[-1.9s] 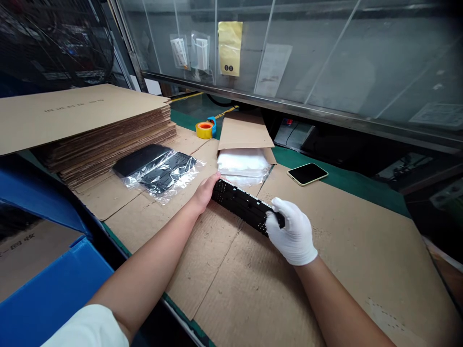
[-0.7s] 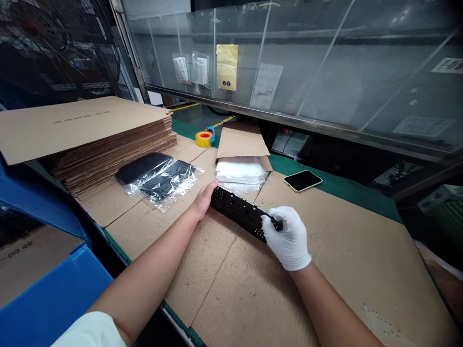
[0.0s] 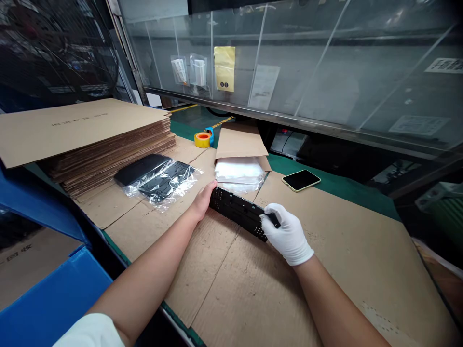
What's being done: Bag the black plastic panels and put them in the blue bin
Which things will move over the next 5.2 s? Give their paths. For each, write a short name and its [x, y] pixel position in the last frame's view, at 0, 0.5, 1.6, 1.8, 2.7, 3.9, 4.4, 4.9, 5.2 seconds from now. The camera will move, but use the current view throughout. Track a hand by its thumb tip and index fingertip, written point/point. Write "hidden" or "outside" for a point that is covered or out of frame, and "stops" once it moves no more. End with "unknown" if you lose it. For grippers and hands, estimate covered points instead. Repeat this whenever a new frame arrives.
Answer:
left hand: [215, 181]/[226, 190] [214, 181]/[224, 188] [216, 182]/[227, 193] [215, 182]/[228, 193] [216, 183]/[228, 194] [216, 183]/[228, 193] [216, 183]/[228, 194] [214, 181]/[223, 188] [210, 178]/[217, 181]
right hand: [265, 217]/[264, 216] [266, 215]/[271, 217] [270, 219]/[258, 215] [270, 219]/[256, 216] [270, 217]/[267, 208] [267, 215]/[263, 208] [267, 215]/[264, 206] [262, 213]/[269, 197] [266, 206]/[266, 209]

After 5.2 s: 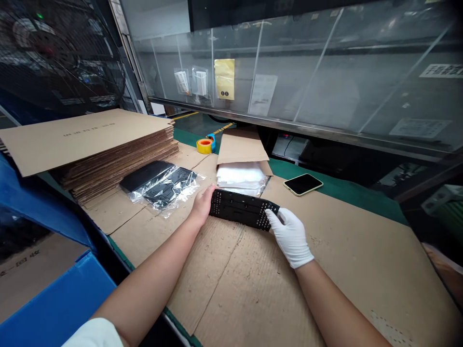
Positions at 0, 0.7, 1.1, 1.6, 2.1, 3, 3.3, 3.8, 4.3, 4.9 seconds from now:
black perforated plastic panel: [243, 210] [235, 215] [235, 215] [236, 214] [233, 213] [234, 213] [234, 212] [237, 220] [238, 261] [251, 258]
left hand: [212, 184]/[219, 187] [252, 234]/[257, 219] [243, 230]/[255, 221] [243, 229]/[255, 220] [238, 224]/[254, 221] [241, 226]/[251, 223] [244, 229]/[250, 223] [233, 209]/[240, 213] [211, 184]/[213, 183] [231, 180]/[229, 182]
right hand: [268, 211]/[267, 214] [255, 227]/[249, 215] [260, 229]/[249, 216] [260, 229]/[248, 216] [262, 228]/[248, 214] [261, 228]/[244, 216] [258, 229]/[242, 218] [255, 217]/[252, 205] [260, 222]/[253, 223] [270, 219]/[263, 219]

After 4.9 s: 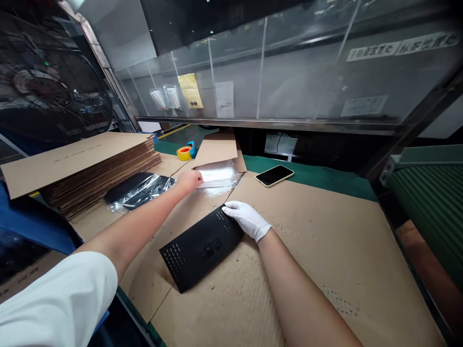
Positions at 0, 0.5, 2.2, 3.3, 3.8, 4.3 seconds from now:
black perforated plastic panel: [204, 248] [205, 247] hidden [232, 195] [230, 190] [234, 197]
clear plastic bag: [216, 178] [214, 180] [214, 179] [206, 179] stops
left hand: [202, 181]/[201, 183] [203, 170]/[199, 173] [196, 183]/[203, 176] [199, 189]/[211, 182] [203, 193]/[214, 182] [204, 198]/[218, 190]

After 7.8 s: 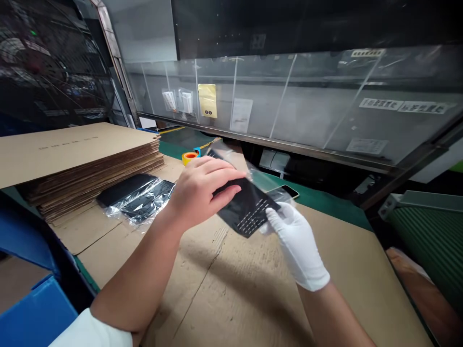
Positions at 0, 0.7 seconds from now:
black perforated plastic panel: [237, 198] [241, 221]
clear plastic bag: [242, 190] [237, 210]
left hand: [240, 189]/[246, 179] [232, 174]/[230, 182]
right hand: [266, 207]/[264, 208] [277, 219]/[263, 231]

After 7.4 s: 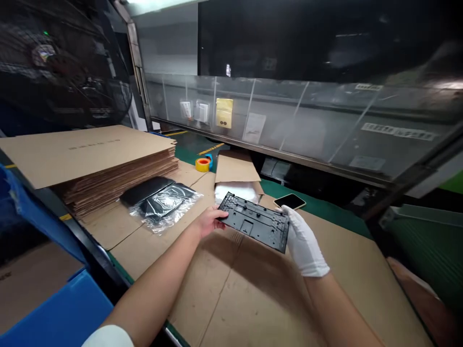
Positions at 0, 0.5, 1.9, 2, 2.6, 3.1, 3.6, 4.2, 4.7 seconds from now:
black perforated plastic panel: [254, 222] [249, 227] [259, 211] [263, 222] [270, 209] [268, 208] [266, 209] [268, 215] [266, 234]
clear plastic bag: hidden hidden hidden hidden [241, 213] [240, 211] [237, 208] [236, 205] [239, 202]
left hand: [229, 215]/[228, 214] [232, 213]/[232, 198] [233, 213]/[229, 219] [232, 216]/[233, 214] [239, 236]/[237, 228] [230, 231]/[231, 225] [221, 219]/[226, 220] [227, 216]/[225, 217] [228, 218]/[226, 219]
right hand: [285, 213]/[281, 207] [276, 226]/[275, 225] [292, 218]/[281, 222] [288, 221]/[286, 224] [289, 226]/[292, 220] [288, 226]/[291, 219] [288, 227]/[289, 218] [288, 229]/[293, 226] [285, 230]/[286, 225]

